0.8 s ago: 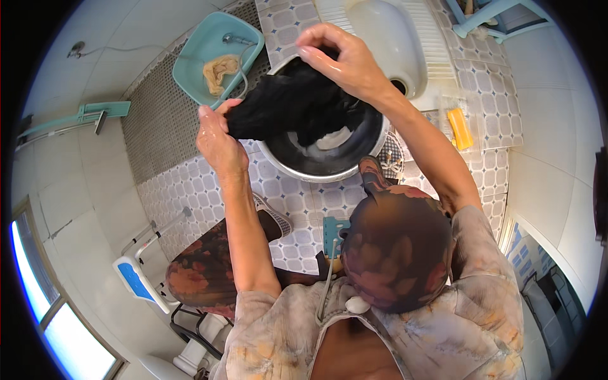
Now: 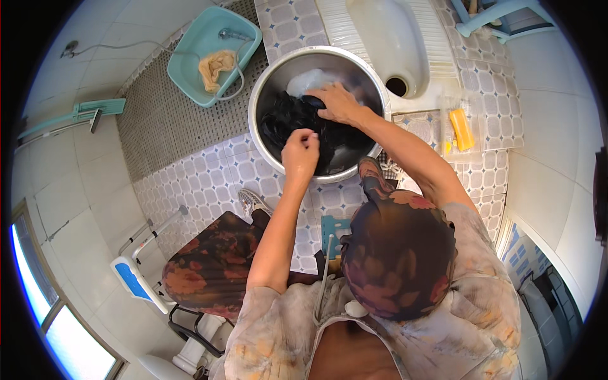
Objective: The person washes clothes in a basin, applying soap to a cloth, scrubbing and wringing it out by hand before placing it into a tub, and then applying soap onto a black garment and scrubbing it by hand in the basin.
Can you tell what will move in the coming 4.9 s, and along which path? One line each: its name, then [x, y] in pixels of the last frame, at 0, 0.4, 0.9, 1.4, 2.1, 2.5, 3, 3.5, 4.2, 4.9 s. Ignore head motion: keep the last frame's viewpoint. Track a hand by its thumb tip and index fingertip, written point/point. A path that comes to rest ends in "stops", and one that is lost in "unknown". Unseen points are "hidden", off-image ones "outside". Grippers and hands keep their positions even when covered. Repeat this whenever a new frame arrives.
black garment: [296, 122] [302, 142] [295, 126] [302, 136] [316, 130] [309, 117] [298, 101] [309, 122] [317, 128] [318, 109]
yellow soap bar: [461, 128] [461, 128] [461, 128] [461, 128] [461, 128] [461, 128] [461, 128] [461, 128] [460, 122] [286, 122]
left hand: [315, 138]/[308, 135] [269, 121]/[284, 120] [279, 114]/[277, 108] [273, 112]/[278, 110] [274, 121]/[288, 115] [264, 108]/[266, 110] [248, 104]/[248, 106] [275, 133]/[270, 129] [280, 132]/[281, 117] [272, 129]/[290, 119]
right hand: [319, 116]/[309, 94] [270, 160]/[268, 154] [307, 101]/[312, 105] [288, 107]/[288, 103] [267, 137]/[272, 132] [310, 65]/[320, 76] [278, 10]/[293, 32] [417, 71]/[413, 73] [457, 128]/[464, 107] [284, 135]/[273, 124]

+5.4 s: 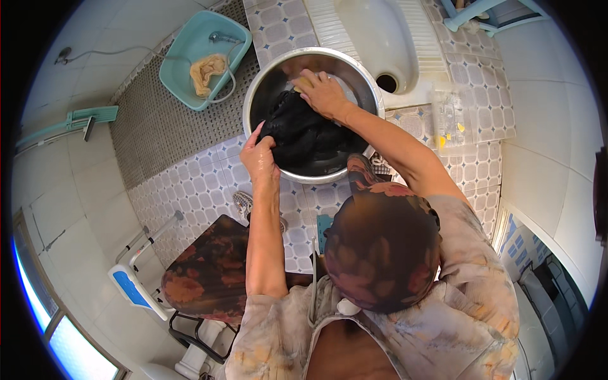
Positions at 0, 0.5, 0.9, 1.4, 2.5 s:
black garment: [304, 131] [270, 115] [289, 96] [305, 115] [322, 92]
yellow soap bar: [302, 84] [312, 117] [340, 112] [325, 84] hidden
left hand: [273, 142]/[265, 123] [244, 123]/[226, 83] [275, 140]/[288, 110] [285, 126]/[270, 115] [293, 141]/[289, 137]
right hand: [303, 97]/[294, 83] [314, 127]/[299, 111] [316, 98]/[313, 91] [347, 87]/[333, 68] [303, 122]/[280, 111]

